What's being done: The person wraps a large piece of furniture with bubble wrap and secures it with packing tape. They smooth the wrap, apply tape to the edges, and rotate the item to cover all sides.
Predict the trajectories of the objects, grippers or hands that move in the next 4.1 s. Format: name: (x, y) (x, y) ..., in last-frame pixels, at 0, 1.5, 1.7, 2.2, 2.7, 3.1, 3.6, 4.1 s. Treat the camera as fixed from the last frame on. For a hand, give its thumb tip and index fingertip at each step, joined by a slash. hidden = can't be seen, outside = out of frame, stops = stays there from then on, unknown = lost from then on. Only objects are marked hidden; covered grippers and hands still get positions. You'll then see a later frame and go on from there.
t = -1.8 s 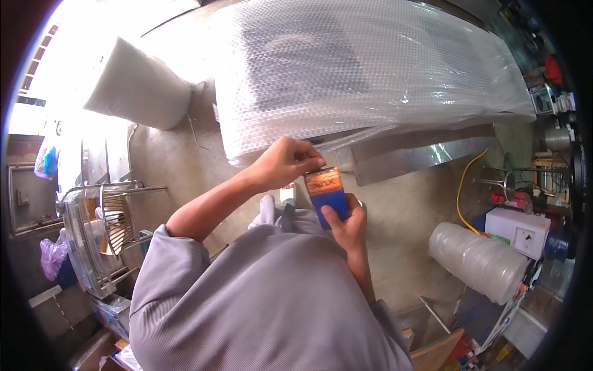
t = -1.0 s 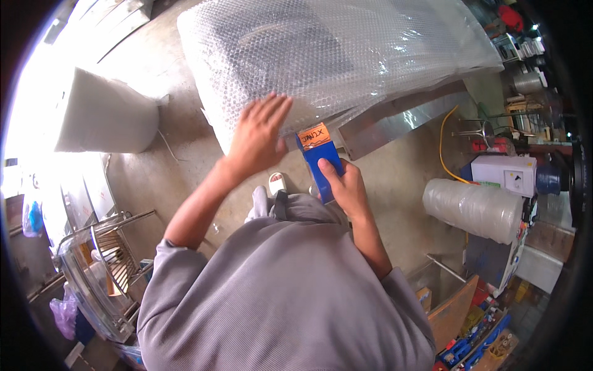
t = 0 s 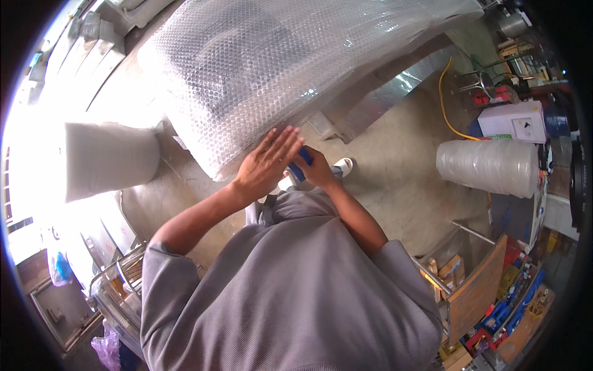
blue and orange tape dispenser: (300, 163) (470, 103) (475, 80) (475, 41) (458, 37) (445, 48) (456, 58) (487, 51)
left hand: (277, 160)/(294, 135) (471, 82)/(466, 85) (475, 60)/(470, 66) (458, 14)/(459, 16) outside outside outside (487, 37)/(482, 38)
right hand: (293, 157)/(297, 160) (474, 107)/(468, 103) (479, 82)/(472, 81) (480, 43)/(474, 47) (462, 36)/(456, 43) (446, 42)/(444, 52) (458, 55)/(459, 66) (492, 53)/(484, 49)

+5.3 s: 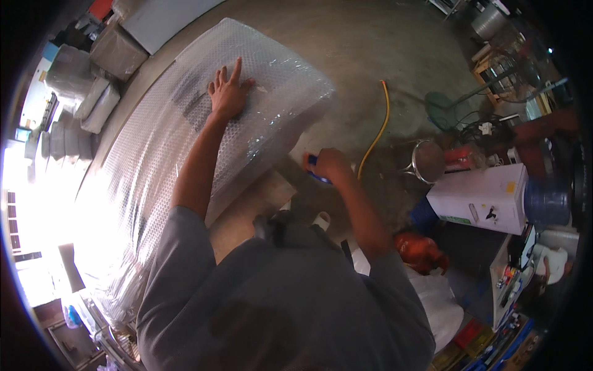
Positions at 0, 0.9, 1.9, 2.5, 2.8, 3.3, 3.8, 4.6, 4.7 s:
blue and orange tape dispenser: (315, 167) (256, 258) (210, 262) (220, 242) (234, 235) (231, 287) (178, 315) (161, 297) (166, 298)
left hand: (251, 81)/(238, 59) (231, 251)/(239, 248) (178, 233)/(165, 210) (197, 244)/(199, 229) (206, 230)/(211, 215) (196, 284)/(199, 267) (161, 299)/(165, 297) (143, 286)/(131, 278) (142, 285)/(131, 279)
right hand: (306, 168)/(324, 165) (257, 270)/(257, 245) (205, 267)/(219, 265) (208, 235)/(218, 231) (223, 235)/(240, 234) (226, 292)/(236, 287) (175, 323)/(185, 314) (158, 302)/(169, 298) (161, 300)/(172, 297)

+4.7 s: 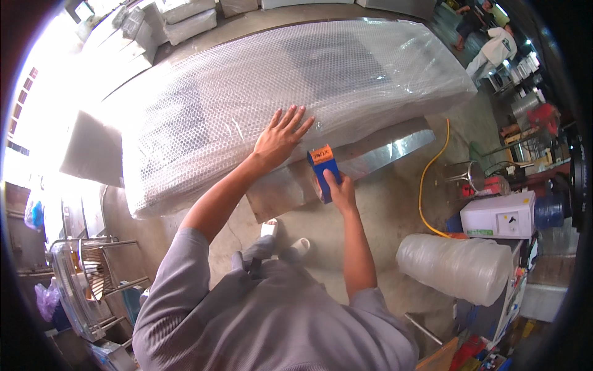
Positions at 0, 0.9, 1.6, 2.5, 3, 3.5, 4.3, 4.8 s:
blue and orange tape dispenser: (325, 172) (337, 206) (177, 260) (173, 228) (199, 236) (183, 226) (166, 214) (184, 153)
left hand: (298, 141)/(313, 117) (321, 184)/(331, 162) (148, 241)/(164, 230) (151, 171)/(144, 151) (171, 222)/(180, 214) (149, 247)/(156, 241) (136, 94)/(142, 94) (169, 62)/(174, 64)
right hand: (326, 169)/(323, 177) (322, 196)/(338, 196) (169, 268)/(185, 253) (168, 233)/(177, 232) (189, 234)/(208, 239) (213, 258)/(223, 270) (171, 201)/(170, 216) (162, 159)/(156, 168)

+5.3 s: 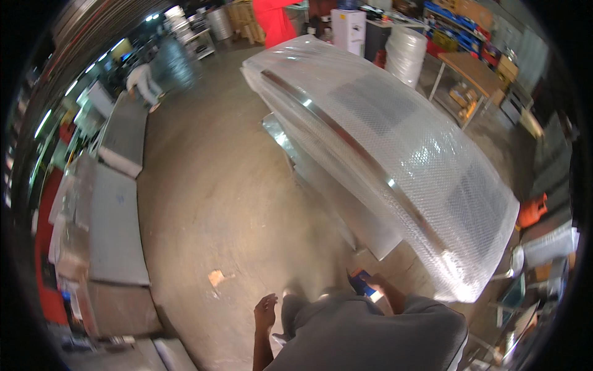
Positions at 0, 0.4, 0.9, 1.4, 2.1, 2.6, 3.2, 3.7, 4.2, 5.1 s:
blue and orange tape dispenser: (364, 284) (304, 222) (306, 165) (315, 138) (317, 147) (317, 146) (319, 143) (318, 142) (316, 142) (317, 152)
left hand: (273, 297)/(275, 294) (266, 180)/(277, 184) (313, 140)/(316, 146) (366, 101)/(366, 102) (375, 117)/(389, 109) (334, 116)/(341, 113) (308, 138)/(313, 137) (322, 134)/(325, 128) (317, 135)/(318, 136) (322, 136)/(322, 137)
right hand: (361, 277)/(369, 284) (302, 224)/(313, 228) (299, 164)/(313, 171) (311, 132)/(309, 149) (316, 143)/(308, 157) (315, 142)/(309, 158) (316, 135)/(314, 156) (316, 134)/(312, 157) (315, 135)/(309, 155) (317, 146)/(311, 164)

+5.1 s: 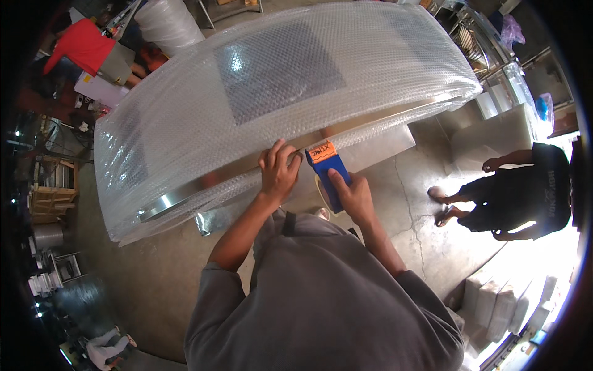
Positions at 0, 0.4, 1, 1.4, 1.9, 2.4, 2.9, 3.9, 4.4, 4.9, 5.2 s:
blue and orange tape dispenser: (329, 173) (330, 175) (331, 176) (331, 179) (330, 181) (331, 183) (362, 208) (333, 216) (337, 216) (343, 227) (360, 241)
left hand: (296, 159)/(298, 158) (297, 152)/(295, 151) (299, 152)/(300, 149) (298, 151)/(298, 151) (298, 150)/(298, 150) (297, 148)/(297, 150) (297, 146)/(294, 146) (324, 195)/(329, 194) (320, 181)/(328, 173) (325, 194)/(340, 167) (338, 248)/(361, 186)
right hand: (330, 171)/(337, 186) (331, 175)/(337, 188) (332, 177)/(340, 191) (333, 180)/(339, 194) (331, 181)/(337, 194) (332, 186)/(337, 199) (362, 217)/(362, 220) (330, 234)/(339, 215) (327, 240)/(343, 215) (341, 253)/(346, 225) (360, 245)/(359, 223)

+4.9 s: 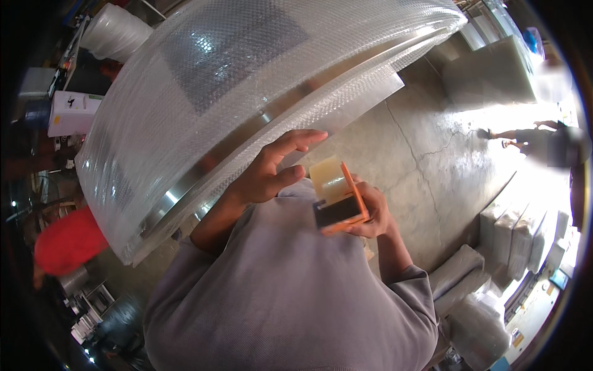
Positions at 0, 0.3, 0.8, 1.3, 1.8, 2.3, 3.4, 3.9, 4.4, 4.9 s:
blue and orange tape dispenser: (338, 198) (362, 206) (381, 201) (364, 190) (358, 208) (341, 218) (332, 191) (320, 177) (327, 173) (369, 217)
left hand: (306, 175)/(320, 135) (332, 233)/(347, 154) (354, 213)/(363, 159) (316, 159)/(317, 120) (317, 170)/(336, 156) (323, 180)/(320, 175) (299, 127)/(296, 134) (289, 103)/(284, 105) (271, 92)/(286, 98) (320, 150)/(339, 149)
right hand: (342, 227)/(342, 196) (362, 211)/(357, 187) (343, 214)/(339, 173) (386, 248)/(345, 195) (361, 239)/(352, 191) (339, 243)/(330, 203) (326, 227)/(336, 187) (314, 202)/(329, 183) (325, 205)/(335, 167) (381, 234)/(369, 202)

